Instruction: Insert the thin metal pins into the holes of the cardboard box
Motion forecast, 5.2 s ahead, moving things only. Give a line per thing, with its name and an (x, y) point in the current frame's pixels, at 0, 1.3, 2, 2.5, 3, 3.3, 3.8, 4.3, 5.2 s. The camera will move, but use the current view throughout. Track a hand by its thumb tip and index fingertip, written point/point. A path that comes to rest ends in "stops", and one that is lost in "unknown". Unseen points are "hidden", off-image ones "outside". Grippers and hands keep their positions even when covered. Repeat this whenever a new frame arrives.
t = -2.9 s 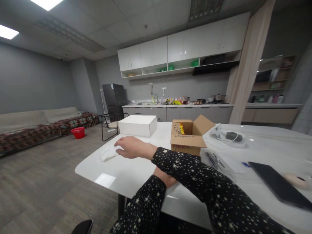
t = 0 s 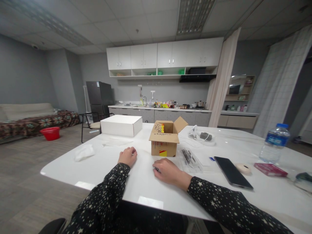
thin metal pin: (157, 169) hidden (163, 155) (164, 155) (161, 156) (155, 161) (163, 133) (174, 126) (173, 132)
right hand: (156, 170)/(157, 173) (160, 158)/(156, 156) (163, 156)/(158, 154) (162, 156)/(159, 153) (159, 159)/(157, 158) (155, 163)/(152, 164) (163, 136)/(162, 137) (174, 129)/(173, 128) (173, 132)/(171, 130)

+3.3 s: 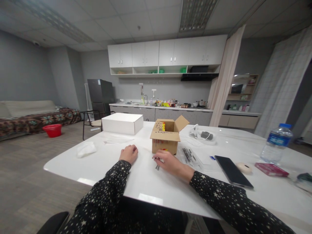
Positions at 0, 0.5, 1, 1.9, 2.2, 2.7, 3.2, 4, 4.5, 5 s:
brown cardboard box: (165, 136) (165, 136) (165, 136) (165, 136) (165, 136) (165, 136) (167, 137) (167, 137) (165, 128) (165, 127)
thin metal pin: (156, 158) (164, 130) (176, 124) (174, 130) (174, 130) hidden hidden hidden hidden hidden
left hand: (136, 150)/(136, 152) (137, 150)/(137, 152) (137, 150)/(137, 152) (137, 150)/(137, 152) (137, 150)/(137, 152) (137, 150)/(137, 152) (137, 150)/(137, 152) (137, 150)/(137, 152) (138, 150)/(137, 152) (147, 146)/(147, 151)
right hand: (156, 160)/(153, 161) (165, 134)/(163, 135) (176, 127)/(174, 126) (175, 130)/(173, 128) (174, 129)/(172, 127) (173, 130)/(171, 130) (184, 117)/(187, 118) (179, 128)/(179, 127) (177, 127)/(176, 126) (176, 130)/(175, 132)

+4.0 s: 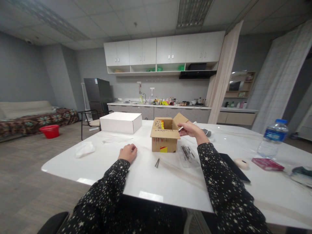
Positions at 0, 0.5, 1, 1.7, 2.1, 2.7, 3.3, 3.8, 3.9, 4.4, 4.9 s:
brown cardboard box: (165, 135) (163, 126) (163, 125) (159, 126) stops
left hand: (136, 149)/(135, 151) (136, 149)/(136, 151) (145, 145)/(145, 149) (146, 147)/(146, 148) (145, 146)/(146, 146) (146, 152)/(146, 147) stops
right hand: (177, 126)/(177, 125) (175, 125)/(174, 123) (174, 128)/(173, 129) (171, 133)/(170, 133) (172, 132)/(170, 133) (172, 134)/(171, 134) (176, 133)/(172, 135) (180, 131)/(181, 130) (178, 131)/(180, 129) (160, 158)/(158, 157) (162, 149)/(163, 151)

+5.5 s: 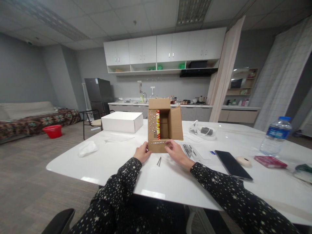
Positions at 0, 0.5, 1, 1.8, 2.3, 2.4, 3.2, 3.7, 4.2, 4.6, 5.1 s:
right hand: (167, 147)/(166, 144) (169, 145)/(166, 144) (169, 146)/(166, 145) (170, 146)/(166, 145) (169, 147)/(167, 145) (169, 147)/(167, 146) (159, 166)/(158, 165) stops

